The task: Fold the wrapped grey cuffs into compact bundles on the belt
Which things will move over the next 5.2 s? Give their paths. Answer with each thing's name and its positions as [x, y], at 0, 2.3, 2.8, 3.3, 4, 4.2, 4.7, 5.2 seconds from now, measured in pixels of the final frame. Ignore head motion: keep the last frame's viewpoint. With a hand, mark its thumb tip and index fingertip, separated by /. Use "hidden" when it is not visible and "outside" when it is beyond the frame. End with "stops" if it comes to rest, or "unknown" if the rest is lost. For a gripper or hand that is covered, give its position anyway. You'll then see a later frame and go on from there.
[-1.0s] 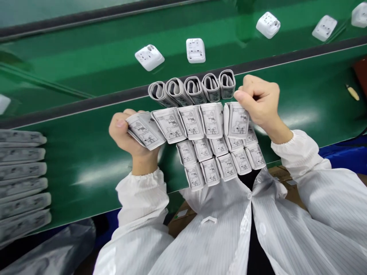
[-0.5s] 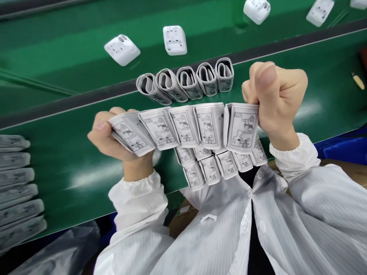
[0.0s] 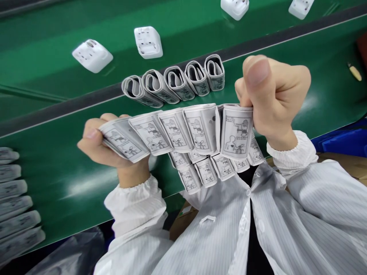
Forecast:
row of folded grey printed cuffs: [177, 131] [170, 105] stops
single folded grey cuff bundle: [124, 140] [86, 150] outside outside stops
row of folded grey printed cuffs: [198, 157] [198, 157] [198, 157] [198, 157] [201, 151] [192, 150] [163, 148] [187, 130]
left hand: [93, 128]/[103, 140] [152, 125]/[140, 105] [33, 134]/outside [93, 124]/[100, 128] [180, 143]/[179, 142] [176, 141]/[166, 148] [136, 149]/[148, 148] [178, 130]/[175, 124]
right hand: [209, 67]/[245, 102] [204, 126]/[184, 115] [229, 90]/[227, 79] [227, 95]/[229, 100] [244, 124]/[251, 118] [239, 115]/[246, 112] [242, 74]/[249, 90] [239, 84]/[248, 96]

